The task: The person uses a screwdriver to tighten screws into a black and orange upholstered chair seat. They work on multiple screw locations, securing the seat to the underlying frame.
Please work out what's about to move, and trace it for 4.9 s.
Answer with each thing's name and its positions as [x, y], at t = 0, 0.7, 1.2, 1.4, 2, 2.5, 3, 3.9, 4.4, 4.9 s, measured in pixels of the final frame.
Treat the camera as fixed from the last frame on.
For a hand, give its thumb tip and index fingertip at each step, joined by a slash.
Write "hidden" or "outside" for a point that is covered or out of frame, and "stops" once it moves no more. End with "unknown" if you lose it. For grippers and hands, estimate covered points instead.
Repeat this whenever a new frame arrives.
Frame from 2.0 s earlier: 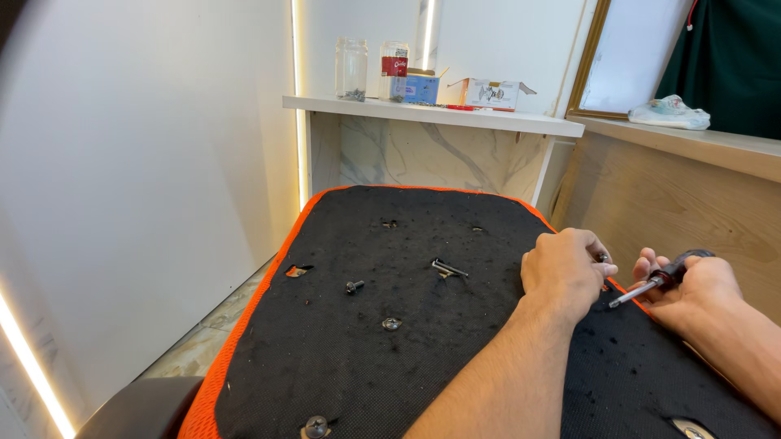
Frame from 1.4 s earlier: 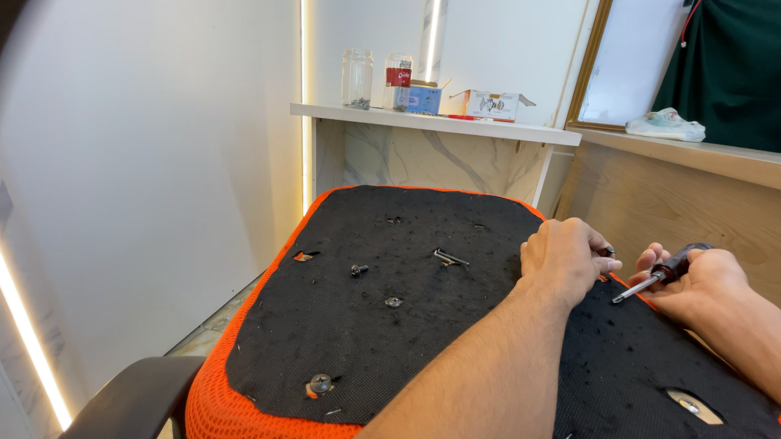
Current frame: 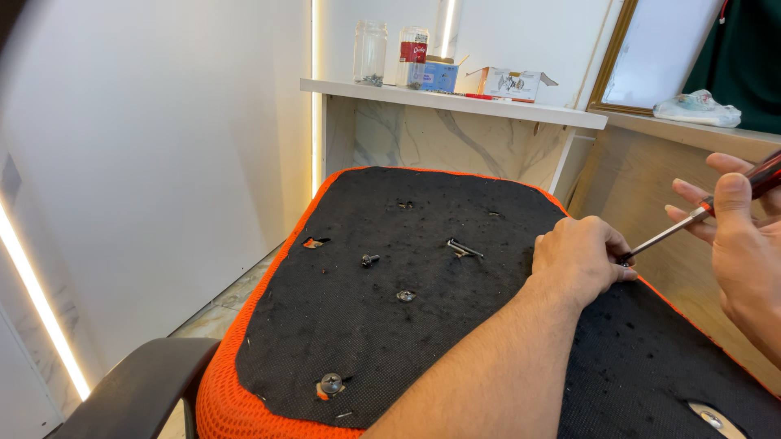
red and black screwdriver: [718, 204] [720, 191] [680, 179] [669, 182] [669, 184] [658, 195] [653, 196] [661, 196] [676, 196] [655, 192]
small dark screw: [622, 261] [621, 262] [618, 265] hidden hidden hidden hidden [625, 287] stops
left hand: [633, 278]/[627, 262] [633, 277]/[629, 268] [632, 281]/[616, 269] [632, 281]/[614, 264] [631, 286]/[614, 275] [631, 293]/[614, 280] [636, 300]/[610, 291] [627, 294]/[612, 282] [629, 290]/[617, 280] [617, 288]/[605, 279]
right hand: [735, 173]/[728, 163] [695, 182]/[705, 168] [666, 181]/[724, 102] [657, 178]/[704, 112] [648, 168]/[672, 86] [682, 153]/[680, 129] [663, 188]/[632, 201] [689, 178]/[634, 186] [708, 181]/[649, 180] [679, 183]/[638, 184]

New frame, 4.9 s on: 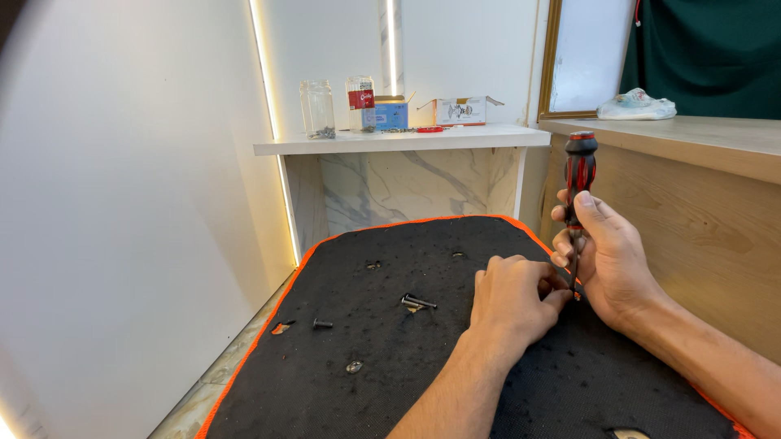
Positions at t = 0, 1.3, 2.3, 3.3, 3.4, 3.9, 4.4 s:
red and black screwdriver: [576, 207] [570, 209] [585, 206] [585, 208] [592, 208] [585, 207] [595, 208]
left hand: [565, 299]/[555, 291] [577, 309]/[565, 292] stops
right hand: [590, 197]/[563, 200] [568, 211]/[551, 217] [581, 206]/[565, 221] [596, 202]/[567, 209] [588, 203]/[568, 214] [593, 196]/[559, 206] [622, 183]/[559, 193]

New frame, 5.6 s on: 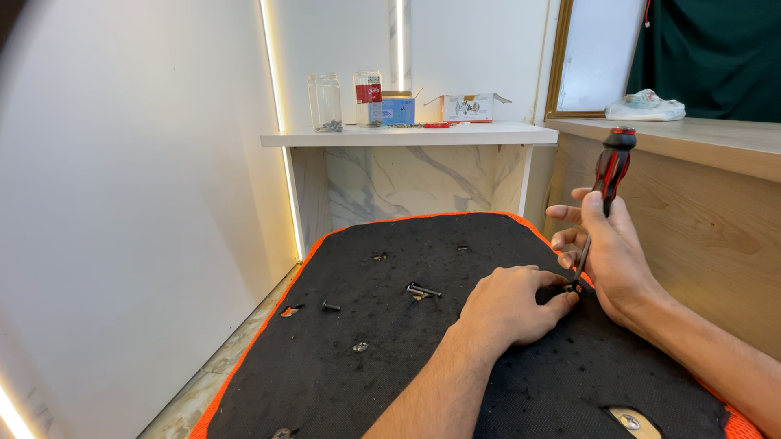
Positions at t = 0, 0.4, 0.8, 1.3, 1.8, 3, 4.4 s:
red and black screwdriver: [603, 199] [585, 201] [594, 201] [589, 199] stops
right hand: [598, 198]/[577, 201] [592, 198]/[568, 206] [590, 194]/[578, 203] [597, 197]/[566, 207] [604, 189]/[558, 200] [586, 201]/[572, 209] [603, 191]/[561, 205]

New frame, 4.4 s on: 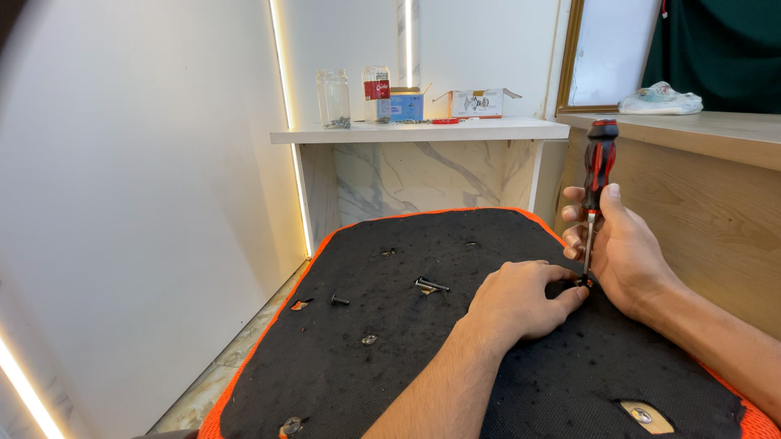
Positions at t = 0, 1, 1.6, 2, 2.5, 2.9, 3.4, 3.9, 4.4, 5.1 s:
left hand: [585, 298]/[574, 280] [585, 298]/[575, 279] [584, 298]/[573, 279] [585, 299]/[575, 279] [584, 299]/[571, 279] [584, 300]/[574, 279] [585, 299]/[573, 279] [584, 298]/[572, 281] [583, 299]/[573, 278] [578, 287]/[525, 263]
right hand: [613, 185]/[569, 200] [596, 189]/[571, 200] [596, 192]/[574, 199] [601, 191]/[589, 195] [607, 189]/[574, 201] [608, 189]/[578, 198] [611, 185]/[566, 201] [608, 184]/[562, 197] [611, 186]/[573, 196] [622, 180]/[579, 188]

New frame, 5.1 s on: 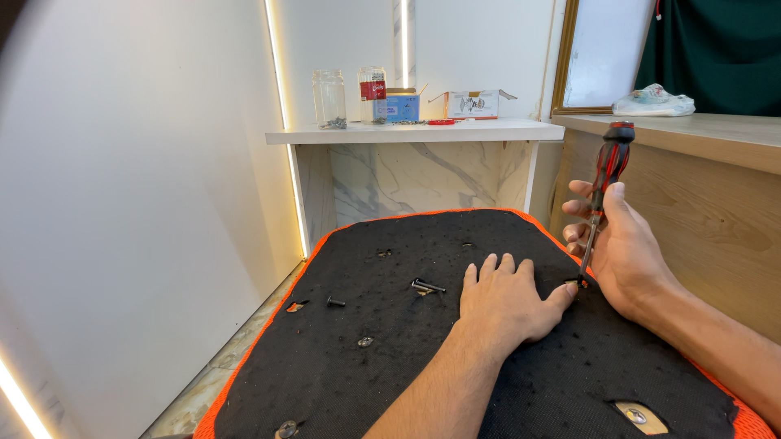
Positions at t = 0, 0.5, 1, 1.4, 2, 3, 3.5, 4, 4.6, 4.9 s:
red and black screwdriver: [600, 195] [617, 198] [598, 197] [587, 196] [602, 197] [580, 198] stops
right hand: [618, 184]/[575, 191] [645, 173]/[581, 182] [574, 220]/[583, 192] [609, 185]/[570, 201] [596, 193]/[580, 200] [600, 188]/[559, 198] [606, 181]/[561, 193] [589, 191]/[562, 198] [586, 194]/[565, 202] [597, 192]/[564, 202]

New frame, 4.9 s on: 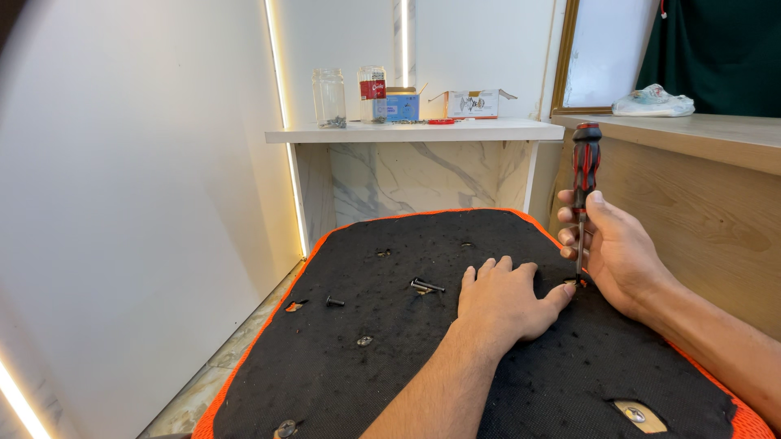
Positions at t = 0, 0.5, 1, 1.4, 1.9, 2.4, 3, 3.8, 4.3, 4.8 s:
red and black screwdriver: [583, 196] [595, 196] [579, 197] [580, 197] [586, 197] [601, 195] [596, 199] [604, 197] [601, 197] [576, 197]
right hand: [596, 192]/[563, 201] [604, 190]/[575, 199] [587, 196]/[564, 201] [594, 192]/[563, 199] [593, 199]/[577, 203] [596, 197]/[575, 202] [619, 188]/[568, 198] [592, 196]/[571, 198] [591, 197]/[579, 204] [594, 192]/[569, 201]

